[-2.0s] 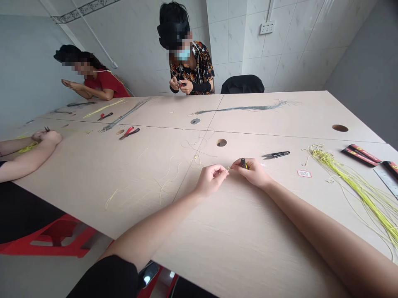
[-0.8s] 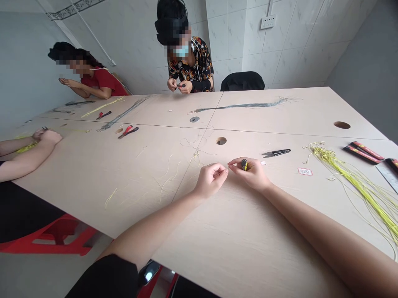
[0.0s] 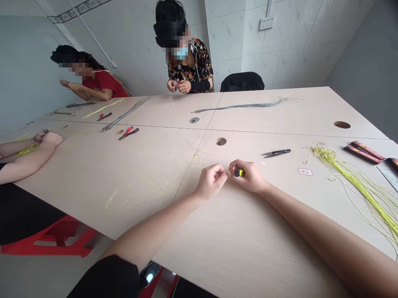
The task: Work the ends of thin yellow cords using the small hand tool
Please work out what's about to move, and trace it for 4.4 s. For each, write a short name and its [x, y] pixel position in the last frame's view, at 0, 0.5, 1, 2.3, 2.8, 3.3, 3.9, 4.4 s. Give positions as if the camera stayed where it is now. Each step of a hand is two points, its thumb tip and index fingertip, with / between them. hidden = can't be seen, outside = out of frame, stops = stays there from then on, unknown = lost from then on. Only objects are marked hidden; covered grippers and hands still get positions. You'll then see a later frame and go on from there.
right hand: [233, 174]/[230, 172] [231, 171]/[229, 170] [235, 174]/[230, 173] [232, 166]/[237, 178] [231, 170]/[238, 179] stops

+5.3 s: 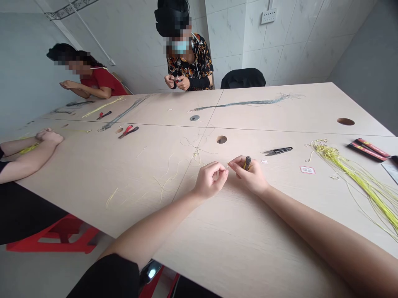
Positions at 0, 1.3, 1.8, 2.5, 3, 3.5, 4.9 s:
small black and yellow hand tool: [247, 163] hidden [354, 124] [252, 160] [245, 169] stops
thin yellow cord: [228, 167] hidden [338, 278] hidden hidden hidden hidden
thin yellow cord: hidden hidden hidden hidden hidden [204, 165] [211, 159]
left hand: [227, 171]/[222, 178] [225, 171]/[226, 174] [217, 166]/[217, 169] [200, 158]/[198, 158] [196, 158]/[202, 156] [198, 158]/[203, 159] [207, 159]/[208, 159]

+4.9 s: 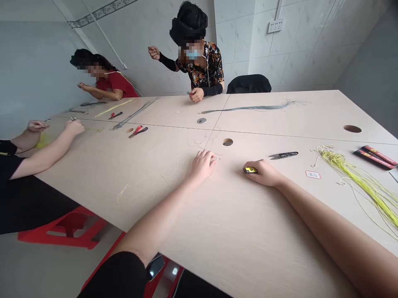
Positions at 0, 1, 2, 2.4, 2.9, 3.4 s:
thin yellow cord: [217, 160] [227, 164] [234, 166] [236, 170] stops
left hand: [213, 160]/[214, 161] [224, 163]/[226, 164] [232, 170]/[233, 164] [235, 175]/[230, 174] [234, 172]/[228, 170] [234, 173]/[229, 176]

